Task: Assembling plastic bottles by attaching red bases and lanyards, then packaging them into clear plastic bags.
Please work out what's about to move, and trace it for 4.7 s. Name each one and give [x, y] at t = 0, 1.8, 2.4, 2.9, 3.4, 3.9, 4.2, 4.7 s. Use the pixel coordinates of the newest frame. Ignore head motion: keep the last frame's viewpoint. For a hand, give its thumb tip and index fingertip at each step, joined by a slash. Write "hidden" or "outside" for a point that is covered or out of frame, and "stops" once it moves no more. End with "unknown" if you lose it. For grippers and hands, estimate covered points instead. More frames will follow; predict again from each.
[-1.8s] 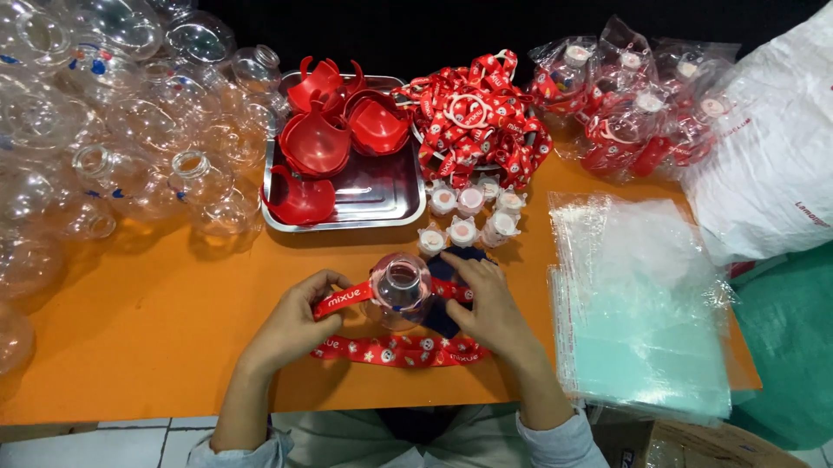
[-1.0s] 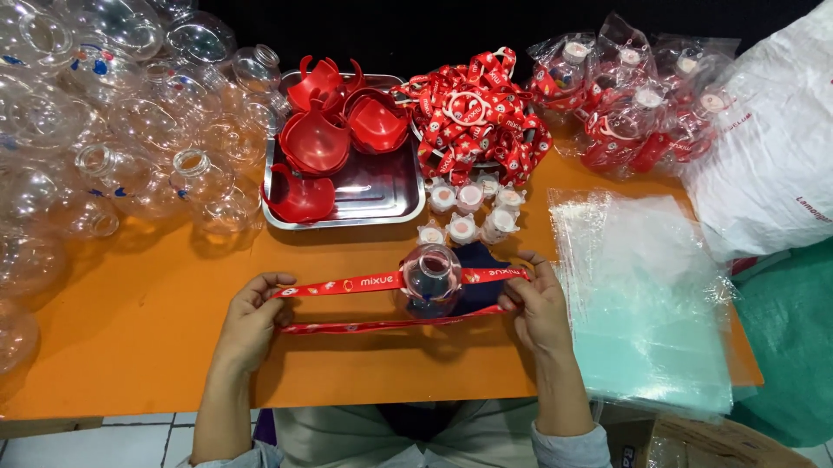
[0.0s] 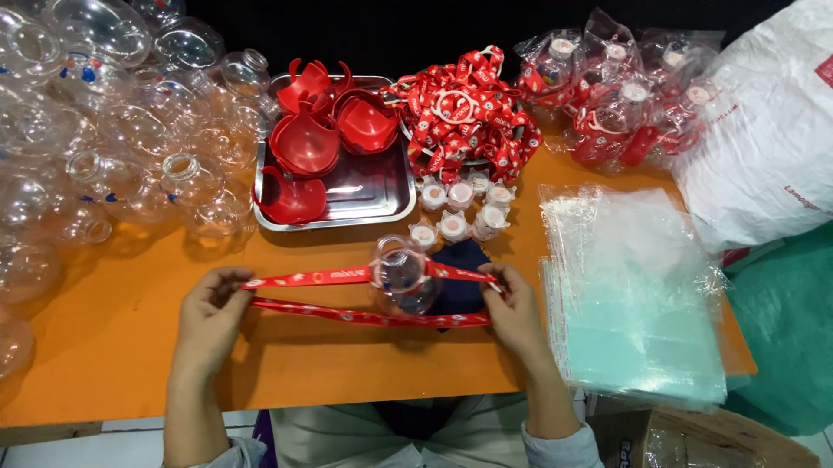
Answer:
clear bottle with red base: [401, 277] [381, 279] [378, 277] stops
red printed lanyard: [371, 317] [297, 316] stops
white crown-shaped cap: [453, 226] [453, 226] [437, 226] [423, 226] [372, 255] stops
left hand: [251, 291]/[252, 272] [405, 299]/[361, 243] [401, 299]/[358, 246] [400, 299]/[356, 246] [396, 297]/[358, 247] [393, 298]/[358, 249] stops
right hand: [484, 292]/[478, 271] [478, 352]/[497, 329] [418, 246]/[423, 213] [409, 233]/[414, 230] [381, 270]/[382, 263] [367, 273]/[362, 235] [369, 280]/[362, 226] [353, 280]/[374, 233]

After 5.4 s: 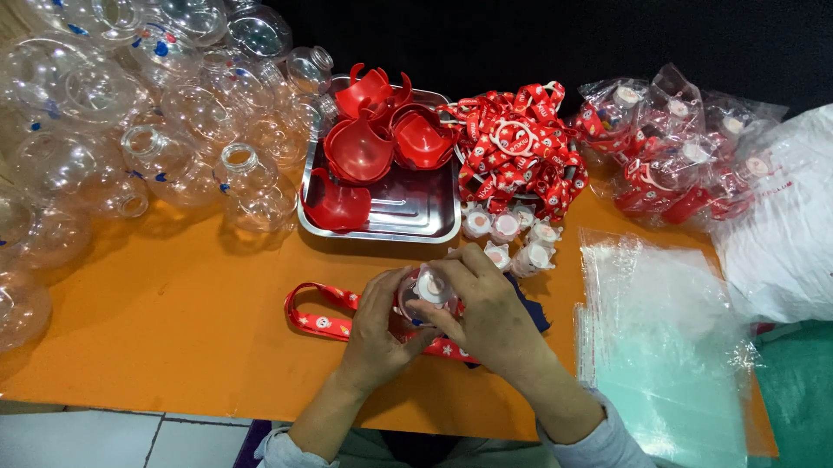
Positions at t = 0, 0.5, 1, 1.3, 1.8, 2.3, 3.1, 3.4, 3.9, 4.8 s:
white crown-shaped cap: [433, 285] [430, 285] [479, 249] [486, 252] [497, 256] stops
white crown-shaped cap: [476, 222] [476, 222] [476, 222] [476, 222] [476, 222] [479, 223] [437, 284] stops
right hand: [411, 307]/[426, 268] [428, 311]/[407, 274] [466, 256]/[466, 233] [451, 267]/[454, 243] [504, 232]/[513, 209] [469, 229]/[481, 227] [438, 305]/[440, 295] [425, 308]/[426, 267] [407, 310]/[439, 253] [425, 308]/[436, 271]

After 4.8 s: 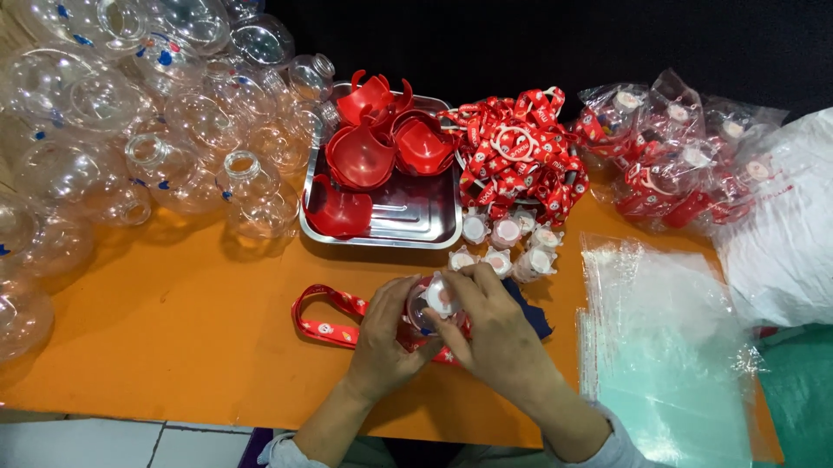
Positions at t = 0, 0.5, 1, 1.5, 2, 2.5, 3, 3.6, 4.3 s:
right hand: [429, 315]/[440, 278] [420, 342]/[439, 260] [431, 318]/[443, 275] [433, 319]/[430, 268] [435, 327]/[433, 263] [423, 315]/[440, 272] [438, 318]/[433, 287] [438, 321]/[447, 292] [433, 321]/[445, 296]

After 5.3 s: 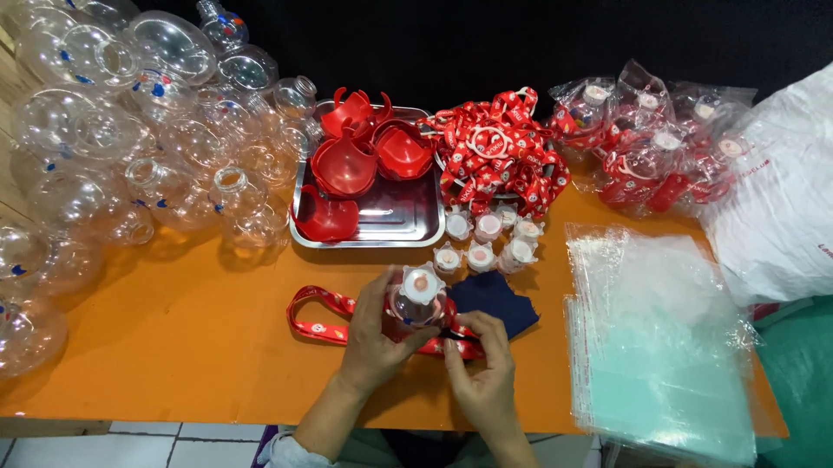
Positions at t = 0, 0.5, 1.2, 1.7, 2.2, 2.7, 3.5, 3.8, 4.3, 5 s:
red printed lanyard: [325, 333] [407, 341] [405, 356] [420, 358] [432, 249] [390, 268] [413, 354] [407, 356] [405, 356] [407, 347]
left hand: [436, 330]/[394, 268] [390, 356]/[383, 336] [396, 371]/[389, 352] [387, 371]/[393, 361] [386, 260]/[392, 255] [349, 269]/[349, 269] [406, 374]/[406, 348] [397, 366]/[410, 358] [390, 377]/[414, 364] [408, 369]/[416, 364]
right hand: [450, 341]/[455, 319] [447, 362]/[445, 352] [439, 370]/[436, 365] [466, 375]/[464, 368] [490, 263]/[496, 268] [507, 280]/[512, 297] [424, 386]/[422, 359] [425, 381]/[417, 365] [418, 373]/[412, 372] [417, 366]/[415, 373]

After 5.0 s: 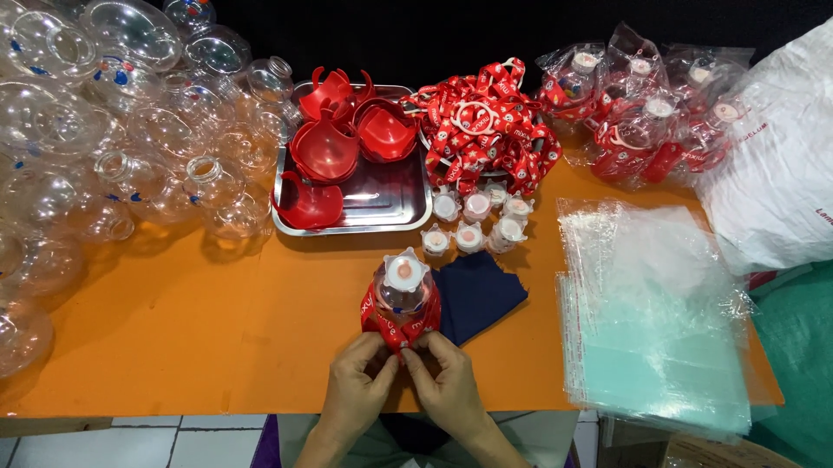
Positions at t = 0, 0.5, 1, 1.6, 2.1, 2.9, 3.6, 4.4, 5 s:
clear bottle with red base: [402, 294] [400, 292] [393, 293] [393, 294] [389, 306] stops
white crown-shaped cap: [404, 270] [409, 304] [397, 262] [396, 263] [390, 278] stops
clear plastic bag: hidden hidden hidden hidden hidden hidden hidden [657, 312] [623, 304]
left hand: [396, 354]/[404, 348] [371, 333]/[370, 327] [366, 314]/[364, 299] [371, 331]/[371, 257] [388, 348]/[368, 271] [401, 385]/[341, 269] [505, 395]/[502, 389] [588, 342]/[601, 296] [571, 342]/[546, 272]
right hand: [405, 351]/[403, 358] [420, 327]/[426, 326] [415, 309]/[425, 309] [409, 328]/[423, 302] [410, 333]/[419, 310] [427, 334]/[444, 295] [514, 356]/[513, 351] [607, 327]/[605, 319] [627, 374]/[631, 356]

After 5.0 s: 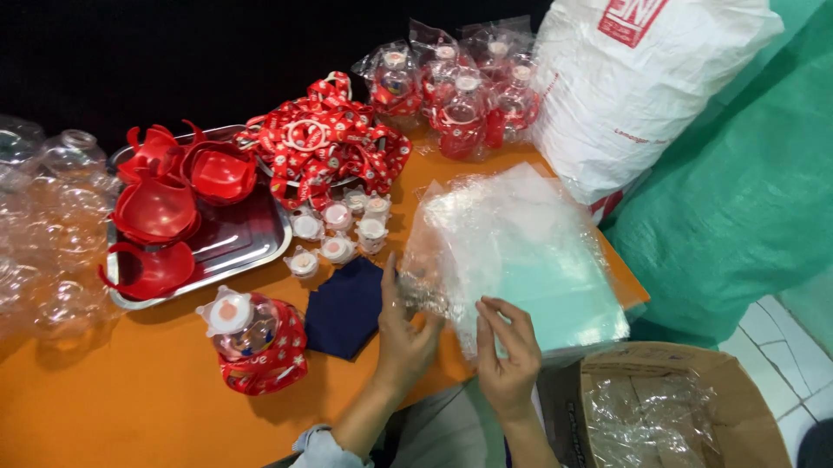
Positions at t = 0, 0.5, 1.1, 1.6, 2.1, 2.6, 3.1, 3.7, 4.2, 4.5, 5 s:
clear bottle with red base: [256, 341] [256, 341] [256, 341] [256, 341] [256, 341] [250, 340] [252, 342] [295, 321] [282, 346] stops
red printed lanyard: [267, 368] [267, 368] [267, 368] [267, 368] [267, 368] [257, 365] [259, 372] [281, 354] [265, 383] [269, 379] [260, 356]
white crown-shaped cap: [228, 312] [228, 312] [228, 312] [228, 312] [228, 312] [226, 312] [230, 310] [329, 281] [316, 308] [308, 312] [319, 323]
clear plastic bag: [462, 260] [405, 333] [373, 355] [353, 395] [14, 366] [134, 370] [122, 371] [151, 364] [150, 383] [125, 392] [112, 388]
left hand: [433, 311]/[393, 255] [372, 371]/[346, 319] [339, 405]/[340, 363] outside/[244, 418] [76, 463]/[81, 413] [155, 425]/[171, 425] [140, 410]/[162, 377] [196, 397]/[205, 361] [198, 417]/[197, 363] [230, 412]/[203, 368] [252, 396]/[239, 346]
right hand: [483, 321]/[480, 304] [457, 382]/[463, 365] [421, 374]/[455, 324] [461, 364]/[486, 333] [254, 398]/[307, 277] [222, 402]/[265, 258] [214, 382]/[238, 312] [263, 347]/[287, 299] [245, 373]/[269, 318] [238, 376]/[259, 323] [250, 368]/[267, 333]

